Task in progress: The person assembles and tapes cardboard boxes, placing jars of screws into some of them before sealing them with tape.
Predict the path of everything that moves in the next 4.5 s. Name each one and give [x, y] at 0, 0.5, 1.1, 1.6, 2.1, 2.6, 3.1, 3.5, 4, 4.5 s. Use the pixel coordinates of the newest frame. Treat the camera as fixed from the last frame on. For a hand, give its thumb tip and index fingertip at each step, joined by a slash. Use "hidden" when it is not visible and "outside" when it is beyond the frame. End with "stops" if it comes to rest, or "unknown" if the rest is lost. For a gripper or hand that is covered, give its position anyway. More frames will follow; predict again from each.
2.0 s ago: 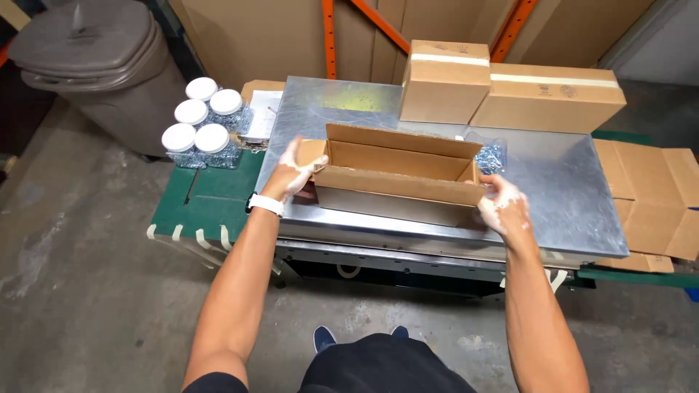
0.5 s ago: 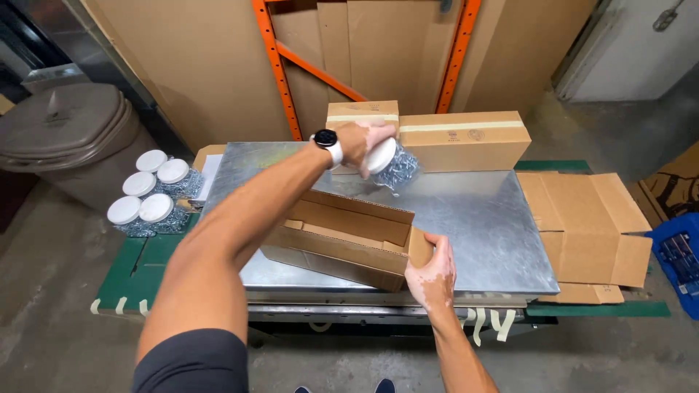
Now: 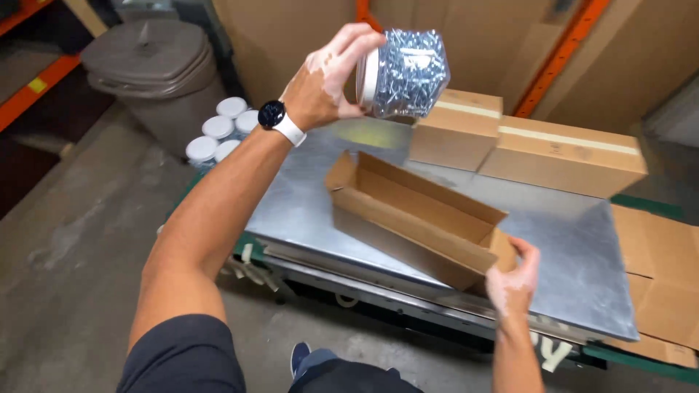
long cardboard box: [417, 224] [476, 239] [461, 245] [450, 237] [452, 234] [412, 218] [412, 200] [410, 207] [415, 204] [406, 208]
white-lidded jar of screws: [404, 73] [216, 125] [267, 171] [265, 169] [258, 169] stops
left hand: [370, 111]/[383, 44] [227, 150]/[223, 102] [280, 186]/[280, 156] [276, 186]/[272, 158] [316, 200]/[328, 160] [350, 240]/[338, 197] [302, 172]/[322, 203] [324, 185]/[330, 208] [325, 191]/[328, 193] [321, 171]/[320, 178]
right hand: [484, 257]/[512, 241] [546, 303]/[539, 293] [518, 308]/[524, 304] [508, 288]/[511, 294] [523, 294]/[535, 275] [459, 276]/[488, 247] [483, 216]/[500, 204] [470, 208]/[480, 225] [464, 218]/[493, 197] [446, 263]/[476, 210]

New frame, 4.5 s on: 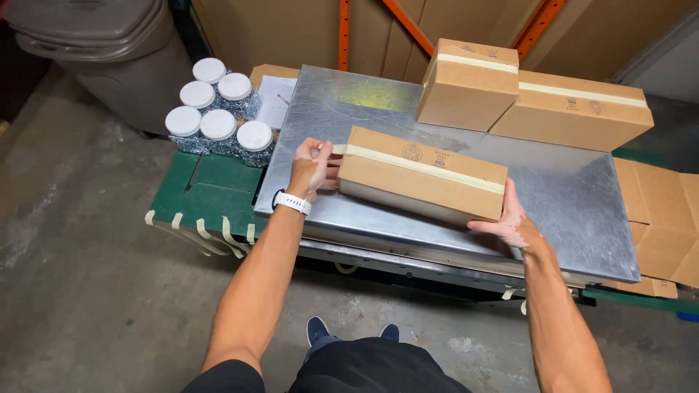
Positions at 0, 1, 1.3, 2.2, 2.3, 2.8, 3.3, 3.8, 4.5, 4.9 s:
long cardboard box: [422, 177] [446, 153] [450, 154] [412, 137] [410, 134] [408, 145] [412, 145] [405, 140] [425, 195] [433, 198]
strip of masking tape: [421, 168] [537, 136] [618, 138] [332, 289] [318, 275] [300, 258] stops
left hand: [327, 142]/[326, 150] [547, 93]/[542, 93] [674, 58]/[662, 63] [302, 257]/[302, 251] [293, 253]/[290, 250] [291, 242]/[293, 242] [287, 235]/[280, 224] [291, 240]/[268, 209] [356, 137]/[342, 157] [373, 161]/[350, 166]
right hand: [467, 229]/[493, 174] [421, 196]/[477, 171] [422, 196]/[478, 171] [421, 198]/[478, 169] [418, 195]/[474, 174] [416, 195]/[471, 181] [417, 195]/[473, 183] [421, 201]/[477, 186] [490, 183]/[494, 171] [468, 188]/[484, 170]

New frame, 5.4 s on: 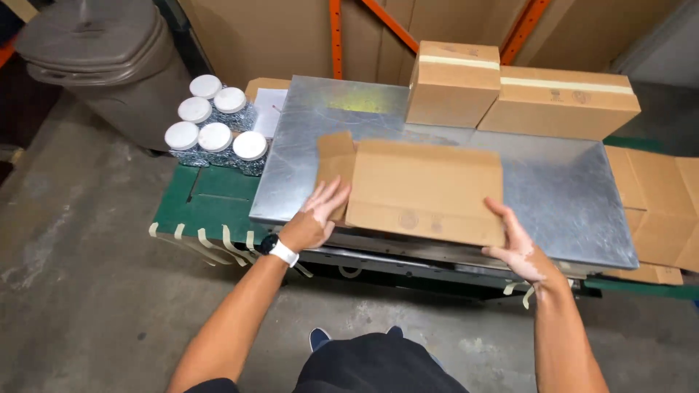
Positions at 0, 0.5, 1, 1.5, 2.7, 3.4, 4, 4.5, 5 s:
long cardboard box: [415, 191] [402, 215] [494, 186] outside [648, 217] [653, 214] stops
small cardboard box: [454, 84] [454, 84] [454, 84] [454, 84] [454, 84] [454, 84] [433, 125] [413, 189] [413, 187]
strip of masking tape: [459, 62] [459, 62] [459, 62] [459, 62] [459, 62] [459, 62] [435, 108] [414, 173] [417, 172]
left hand: [331, 222]/[351, 178] [360, 225]/[350, 210] [343, 198]/[325, 175] [484, 227]/[464, 207] [493, 227]/[467, 201] [402, 58]/[386, 60] [401, 112]/[393, 101] [358, 208]/[360, 198] [373, 203]/[372, 206]
right hand: [487, 247]/[492, 193] [471, 231]/[487, 254] [562, 273]/[558, 261] outside [662, 242]/[675, 273] [474, 86]/[494, 76] [463, 128]/[477, 120] [451, 181]/[462, 164] [459, 177]/[469, 162]

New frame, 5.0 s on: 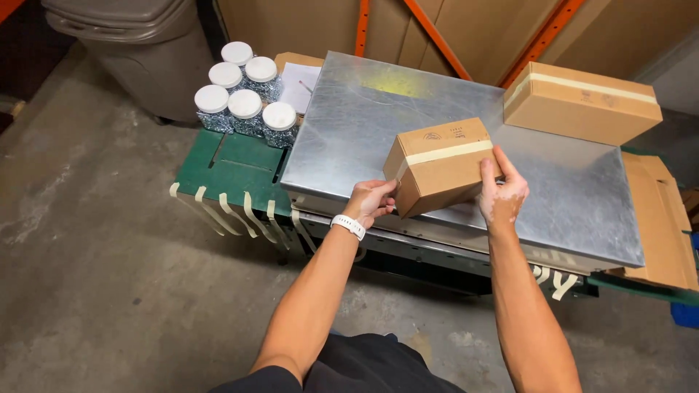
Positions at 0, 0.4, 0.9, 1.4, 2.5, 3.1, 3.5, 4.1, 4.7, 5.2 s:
small cardboard box: [441, 166] [442, 165] [439, 167] [432, 172] [427, 148] [436, 149] [417, 132] stops
strip of masking tape: [446, 152] [444, 152] [439, 152] [428, 155] [483, 113] [483, 181] [392, 253] [335, 245] [332, 232] [332, 232]
left hand: [395, 182]/[392, 185] [388, 177]/[390, 178] [391, 169]/[387, 171] [362, 145]/[364, 146] [502, 35]/[497, 42] [519, 99]/[530, 95] [399, 227]/[405, 214] [336, 229]/[333, 226] [330, 222]/[316, 222] [331, 221]/[302, 222]
right hand: [486, 161]/[496, 148] [484, 162]/[496, 149] [478, 168]/[494, 155] [461, 197]/[497, 170] [387, 190]/[468, 162] [389, 192]/[470, 160] [387, 186]/[467, 158] [395, 190]/[473, 159] stops

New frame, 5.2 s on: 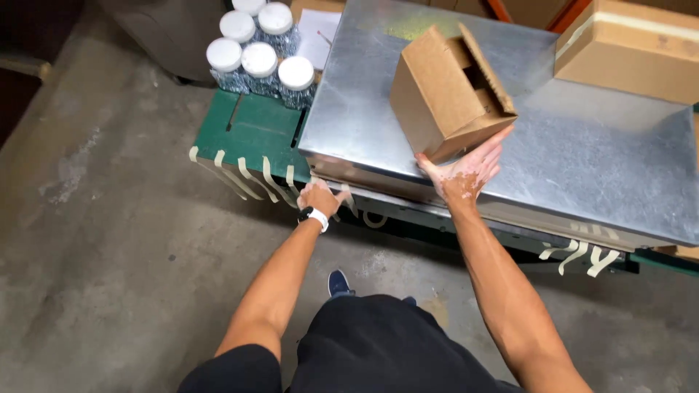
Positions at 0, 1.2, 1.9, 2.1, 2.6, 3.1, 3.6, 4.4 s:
small cardboard box: [451, 93] [440, 130] [446, 117] [447, 114] [449, 116] [438, 121] [467, 119] hidden
white-lidded jar of screws: hidden [446, 132] [446, 132] [446, 132] [454, 133] [480, 54] [215, 30] [213, 93]
left hand: [349, 191]/[320, 191] [424, 69]/[408, 56] [394, 99]/[407, 71] [401, 88]/[397, 76] [414, 134]/[438, 110] [429, 93]/[473, 5] [235, 71]/outside [225, 122]/[240, 83]
right hand: [418, 160]/[511, 126] [441, 182]/[443, 147] [449, 170]/[477, 153] [451, 169]/[480, 165] [452, 170]/[481, 166] [446, 162]/[480, 153] [467, 180]/[495, 173] unknown

